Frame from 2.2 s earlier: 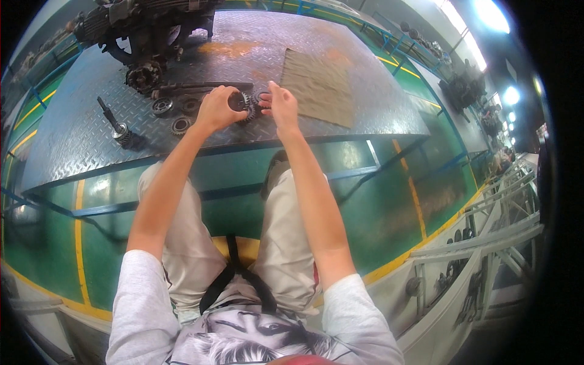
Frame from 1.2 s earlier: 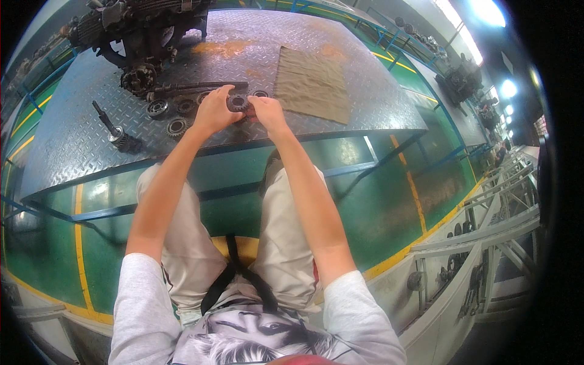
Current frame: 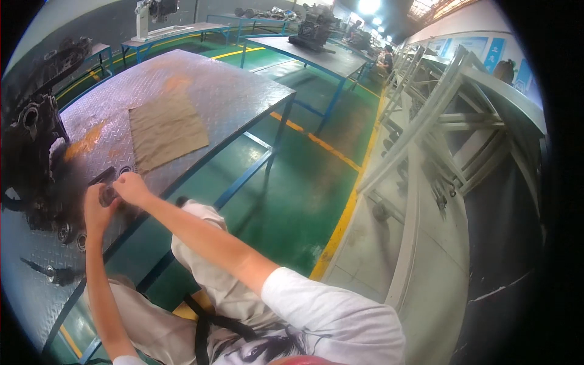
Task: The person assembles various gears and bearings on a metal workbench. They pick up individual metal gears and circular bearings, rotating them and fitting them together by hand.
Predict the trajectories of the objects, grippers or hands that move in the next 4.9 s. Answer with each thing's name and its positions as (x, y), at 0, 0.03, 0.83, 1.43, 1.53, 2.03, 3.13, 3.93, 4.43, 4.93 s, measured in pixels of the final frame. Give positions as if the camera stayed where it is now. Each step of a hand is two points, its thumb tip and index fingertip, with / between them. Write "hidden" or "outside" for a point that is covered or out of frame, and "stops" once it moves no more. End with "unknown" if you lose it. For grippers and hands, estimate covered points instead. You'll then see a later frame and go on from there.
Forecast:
left hand: (114, 200)/(103, 184) (114, 199)/(104, 185) (114, 196)/(109, 199) (113, 196)/(106, 196) (114, 196)/(107, 196) (113, 196)/(107, 194) (106, 189)/(104, 187) (111, 188)/(107, 188) (116, 190)/(109, 187) (111, 189)/(106, 185)

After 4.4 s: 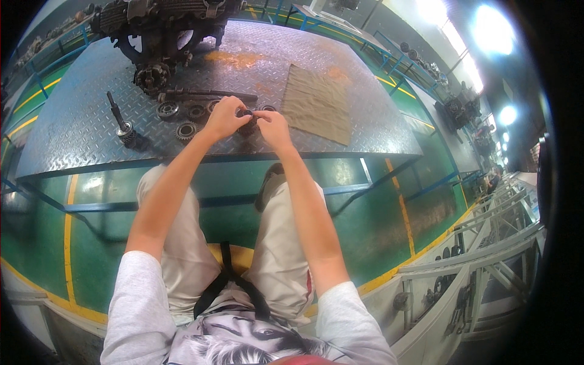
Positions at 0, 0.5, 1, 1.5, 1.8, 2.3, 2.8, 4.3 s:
left hand: (246, 116)/(241, 109) (244, 113)/(241, 107) (239, 111)/(229, 115) (234, 112)/(225, 123) (234, 110)/(228, 119) stops
right hand: (258, 119)/(255, 113) (259, 119)/(256, 112) (256, 113)/(261, 120) (244, 114)/(251, 127) (247, 111)/(252, 126) (244, 115)/(252, 123) stops

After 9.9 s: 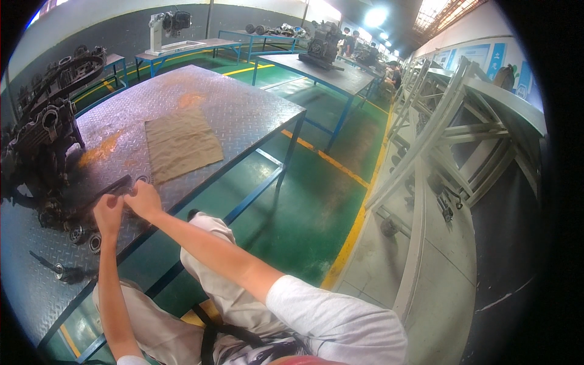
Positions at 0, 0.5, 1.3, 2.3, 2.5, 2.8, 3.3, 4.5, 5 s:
left hand: (119, 197)/(113, 199) (120, 198)/(114, 200) (119, 196)/(112, 199) (117, 197)/(111, 202) (115, 199)/(111, 204) (112, 197)/(116, 206) (113, 194)/(116, 202) (108, 189)/(112, 195) (122, 194)/(118, 193)

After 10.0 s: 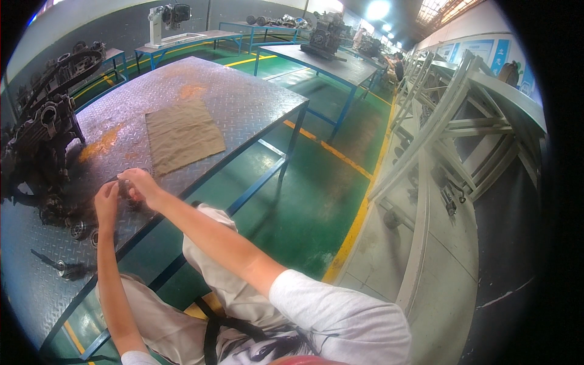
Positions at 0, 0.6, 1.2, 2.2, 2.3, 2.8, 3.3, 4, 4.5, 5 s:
dark toothed metal gear: (122, 186) (122, 187) hidden (123, 188) (124, 187) (118, 183) (113, 185) (136, 169) (131, 192) (138, 180)
shiny metal bearing ring: hidden hidden hidden hidden hidden (112, 183) (109, 186) (104, 187) (105, 193) (120, 185)
left hand: (115, 184)/(117, 183) (114, 184)/(120, 186) (118, 184)/(128, 186) (119, 184)/(123, 181) (120, 185)/(122, 180) (116, 188)/(113, 181) (115, 194)/(110, 185) (115, 190)/(102, 183) (117, 194)/(103, 188) (129, 190)/(114, 179)
right hand: (121, 174)/(122, 175) (119, 176)/(123, 171) (120, 182)/(127, 170) (121, 176)/(127, 166) (122, 174)/(127, 166) (119, 171)/(120, 170) (114, 175)/(114, 178) (140, 177)/(136, 164) (136, 196)/(127, 185) (138, 173)/(139, 172)

